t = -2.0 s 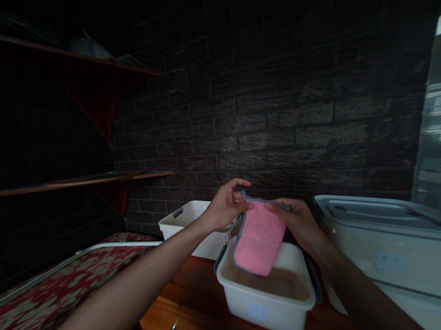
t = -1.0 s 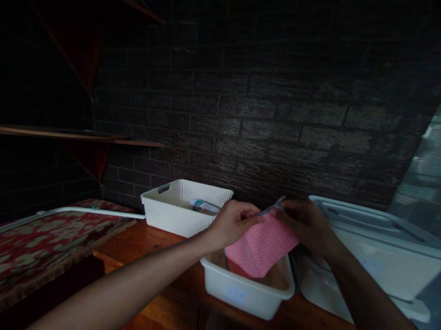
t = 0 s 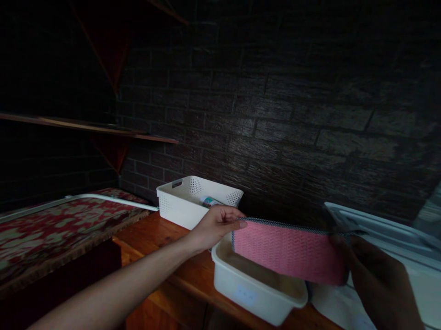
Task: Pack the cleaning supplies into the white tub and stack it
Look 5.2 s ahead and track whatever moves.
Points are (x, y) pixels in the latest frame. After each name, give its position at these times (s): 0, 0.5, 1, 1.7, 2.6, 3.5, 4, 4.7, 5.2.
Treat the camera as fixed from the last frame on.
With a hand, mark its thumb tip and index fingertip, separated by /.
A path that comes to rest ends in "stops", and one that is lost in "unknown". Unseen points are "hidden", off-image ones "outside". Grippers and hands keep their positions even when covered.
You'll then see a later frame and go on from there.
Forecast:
pink cloth with gray trim: (289, 251) (282, 249) (272, 256) (270, 246) (260, 249) (263, 269) (264, 239) (267, 237) (267, 229)
left hand: (248, 225)/(249, 224) (243, 224)/(242, 223) (236, 242)/(229, 233) (235, 222)/(234, 222) (221, 234)/(227, 221) (225, 231)/(226, 233) (227, 231)/(231, 223) (235, 212)/(239, 218) (232, 202)/(231, 214)
right hand: (334, 244)/(333, 253) (328, 256)/(322, 249) (320, 256)/(326, 283) (311, 245)/(309, 252) (317, 261)/(298, 258) (305, 261)/(296, 252) (304, 250)/(295, 240) (306, 236)/(296, 237) (307, 228)/(306, 243)

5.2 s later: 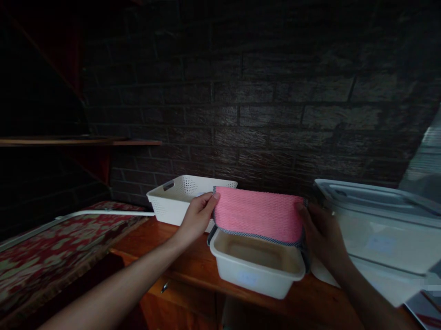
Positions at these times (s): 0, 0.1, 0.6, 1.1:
left hand: (221, 195)/(223, 207) (219, 194)/(220, 208) (221, 194)/(224, 204) (224, 187)/(229, 194)
right hand: (297, 208)/(299, 221) (299, 206)/(299, 218) (305, 203)/(303, 219) (309, 200)/(307, 218)

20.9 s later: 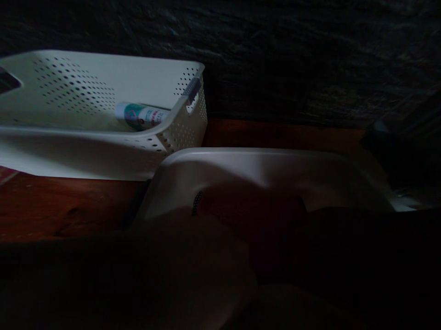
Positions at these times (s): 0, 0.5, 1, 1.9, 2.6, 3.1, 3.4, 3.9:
white bottle with teal label: (143, 115) (143, 115) (143, 115) (143, 115) (143, 115) (149, 119) (158, 126) outside

